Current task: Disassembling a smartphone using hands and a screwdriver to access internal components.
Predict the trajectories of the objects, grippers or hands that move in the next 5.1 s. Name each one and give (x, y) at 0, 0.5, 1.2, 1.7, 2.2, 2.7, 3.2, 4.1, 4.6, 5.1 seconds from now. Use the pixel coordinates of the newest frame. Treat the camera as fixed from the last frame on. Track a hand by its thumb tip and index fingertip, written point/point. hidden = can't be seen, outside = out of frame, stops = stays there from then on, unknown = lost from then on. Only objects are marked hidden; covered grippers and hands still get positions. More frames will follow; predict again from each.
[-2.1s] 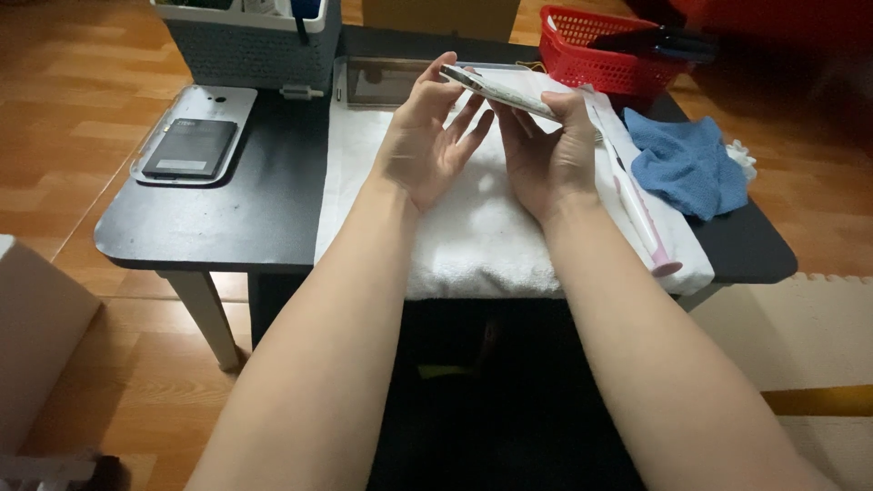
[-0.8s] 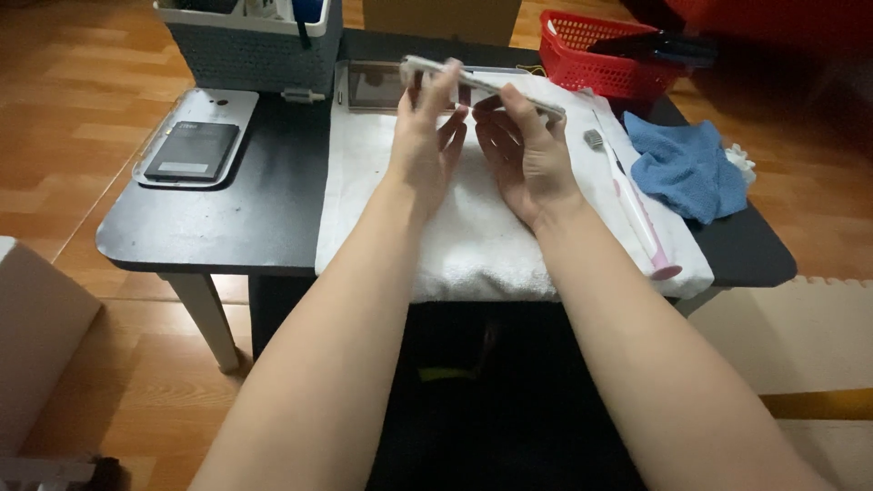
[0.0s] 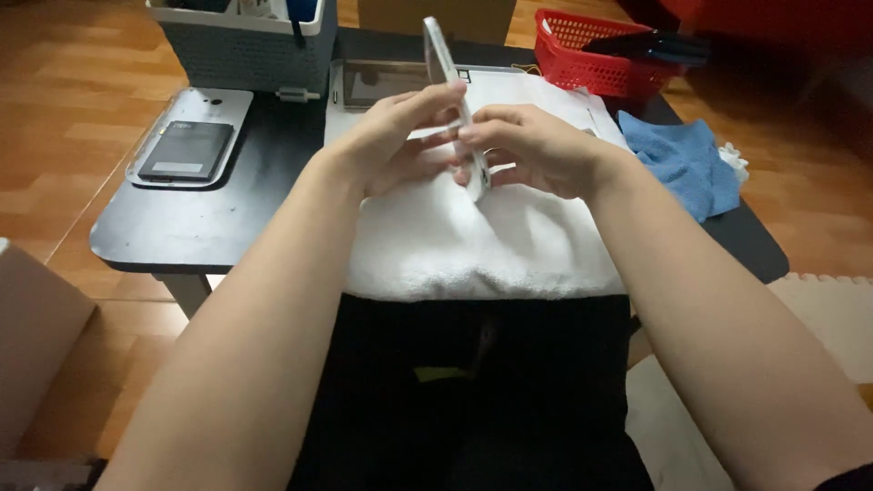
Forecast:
white smartphone without back cover: (456, 106) (453, 108) (453, 117) (459, 122) (460, 132) stops
left hand: (462, 88)/(466, 103) (462, 105)/(464, 118) (457, 123)/(457, 109) (470, 117)/(472, 66) (472, 115)/(455, 66) (459, 118)/(460, 74) (469, 120)/(440, 56) (471, 113)/(466, 80) (455, 112)/(446, 95) (455, 111)/(455, 78)
right hand: (459, 138)/(460, 151) (458, 136)/(455, 124) (450, 130)/(456, 130) (467, 127)/(457, 146) (471, 143)/(461, 160) (470, 155)/(460, 145) (467, 136)/(452, 146) (468, 157)/(454, 142) (473, 175)/(441, 168) (473, 180)/(457, 123)

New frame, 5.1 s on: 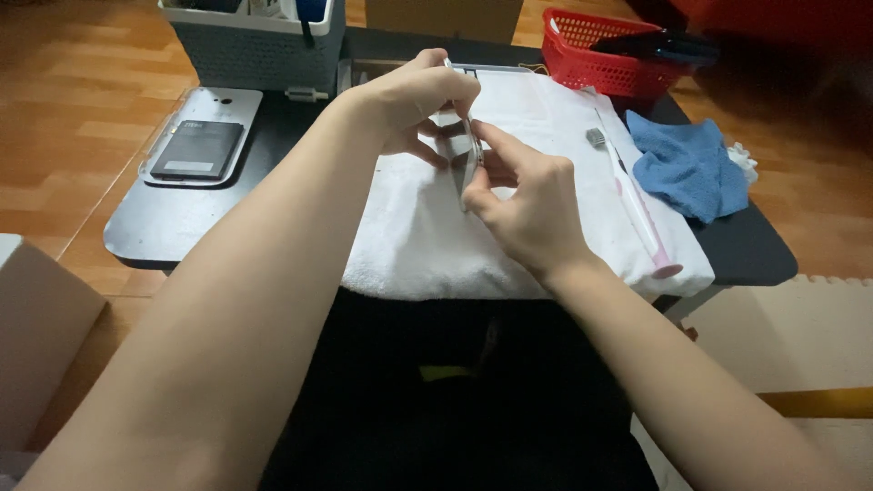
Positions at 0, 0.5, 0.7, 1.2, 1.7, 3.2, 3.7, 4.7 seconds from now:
left hand: (463, 109)/(464, 77) (462, 110)/(462, 90) (466, 115)/(459, 92) (476, 140)/(447, 63) (479, 138)/(462, 67) (481, 133)/(474, 112) (475, 143)/(482, 121) (500, 145)/(474, 117)
right hand: (481, 178)/(465, 122) (478, 176)/(467, 122) (478, 173)/(478, 104) (490, 170)/(449, 133) (483, 174)/(449, 139) (488, 175)/(467, 173) (480, 158)/(439, 137) (474, 173)/(451, 139)

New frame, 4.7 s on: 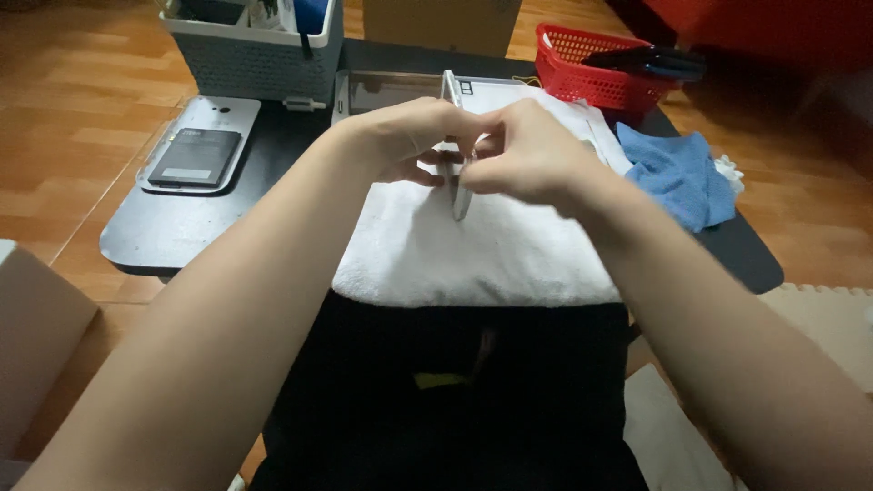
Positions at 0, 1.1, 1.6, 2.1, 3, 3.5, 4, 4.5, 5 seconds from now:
left hand: (494, 157)/(469, 128) (499, 157)/(449, 113) (486, 153)/(472, 134) (481, 172)/(477, 74) (475, 167)/(468, 77) (489, 166)/(472, 75) (516, 163)/(486, 73) (493, 178)/(490, 91) (476, 185)/(482, 129)
right hand: (469, 183)/(446, 150) (458, 185)/(462, 129) (476, 193)/(471, 134) (481, 189)/(472, 134) (477, 162)/(463, 143) (482, 148)/(461, 153) (491, 152)/(497, 152) (489, 162)/(467, 161) (490, 177)/(453, 150)

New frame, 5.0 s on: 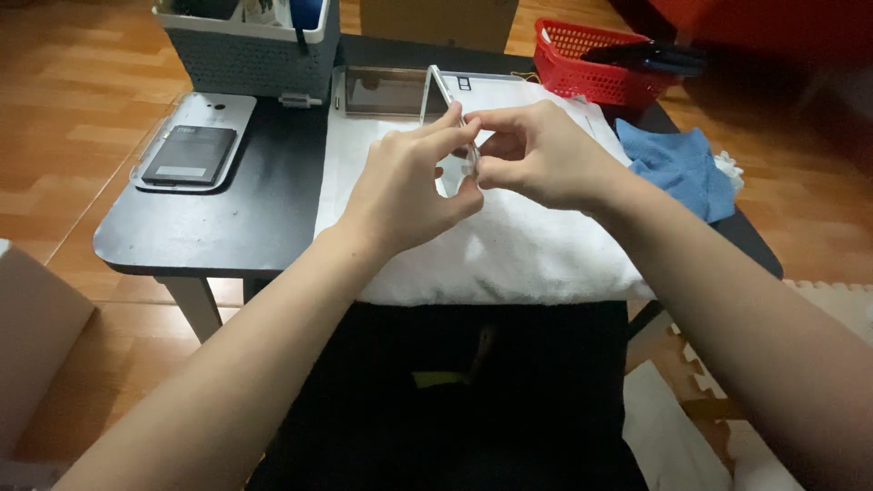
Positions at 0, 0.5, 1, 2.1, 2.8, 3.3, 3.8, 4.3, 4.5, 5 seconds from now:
white smartphone without back cover: (452, 135) (452, 134) (447, 134) (446, 134) (444, 133) (449, 135) (450, 108) (435, 118) (433, 115) (428, 110)
left hand: (473, 183)/(478, 125) (475, 188)/(457, 131) (461, 194)/(454, 131) (460, 199)/(454, 122) (456, 195)/(446, 98) (440, 139)/(432, 103) (460, 103)/(460, 96) (407, 80)/(440, 95) (402, 82)/(430, 89) (383, 71)/(436, 91)
right hand: (487, 174)/(449, 146) (469, 180)/(449, 117) (471, 183)/(458, 127) (473, 184)/(459, 124) (475, 207)/(457, 139) (455, 201)/(461, 169) (455, 176)/(460, 148) (465, 166)/(472, 117) (460, 161)/(474, 115) (475, 128)/(449, 115)

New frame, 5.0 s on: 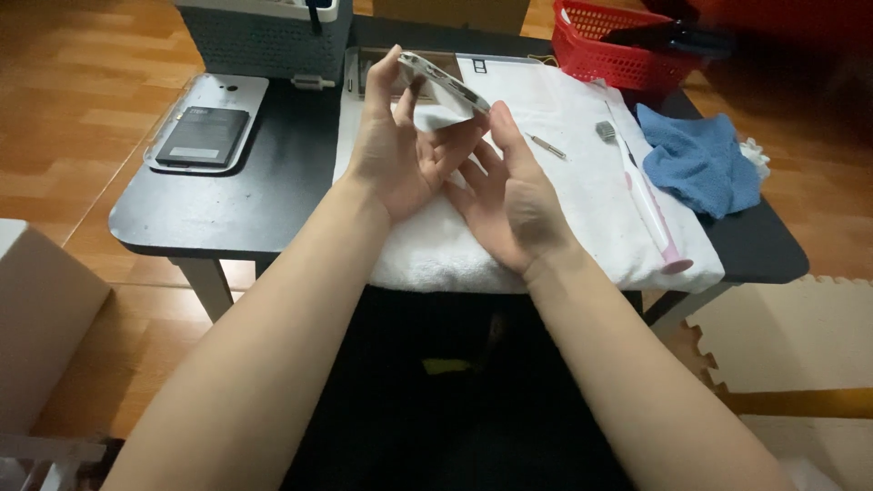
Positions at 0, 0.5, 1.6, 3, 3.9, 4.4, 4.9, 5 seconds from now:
white smartphone without back cover: (445, 91) (451, 88) (480, 103) (485, 102) (490, 107) (508, 107) stops
left hand: (400, 49)/(453, 72) (407, 62)/(468, 94) (415, 73)/(497, 95) (470, 105)/(384, 79) (436, 98)/(402, 75) (444, 92)/(425, 68) stops
right hand: (494, 111)/(466, 98) (492, 128)/(509, 90) (504, 124)/(563, 90) (514, 112)/(538, 112) (522, 121)/(549, 106) (541, 126)/(543, 132) (538, 128)/(547, 141) (540, 130)/(540, 129)

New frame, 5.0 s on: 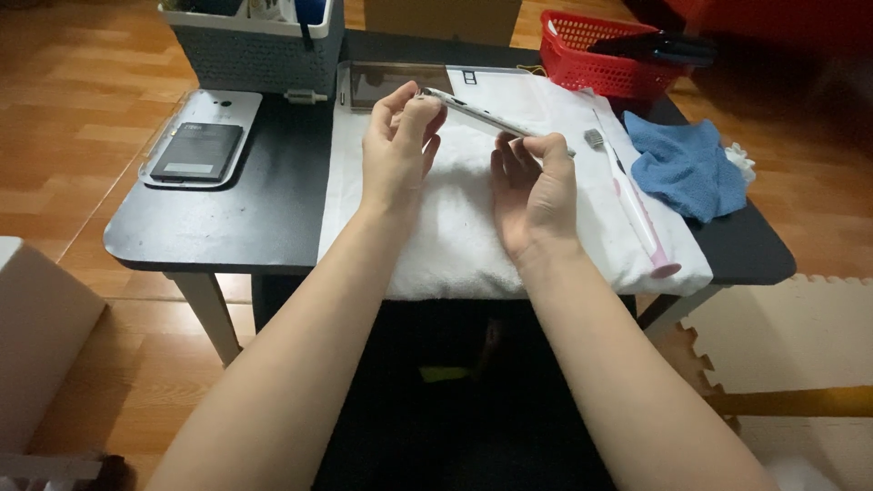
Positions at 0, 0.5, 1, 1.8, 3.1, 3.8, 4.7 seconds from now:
white smartphone without back cover: (495, 120) (495, 117) (480, 110) (472, 116) (497, 115) (440, 100) (412, 94)
left hand: (430, 102)/(418, 85) (431, 103)/(417, 81) (403, 97)/(397, 84) (400, 94)/(394, 88) (432, 109)/(419, 82) (453, 98)/(395, 82) (479, 116)/(425, 85)
right hand: (527, 140)/(527, 139) (529, 137)/(530, 141) (540, 131)/(536, 133) (539, 144)/(536, 132) (532, 128)/(539, 129) (526, 119)/(508, 116) (504, 133)/(494, 115)

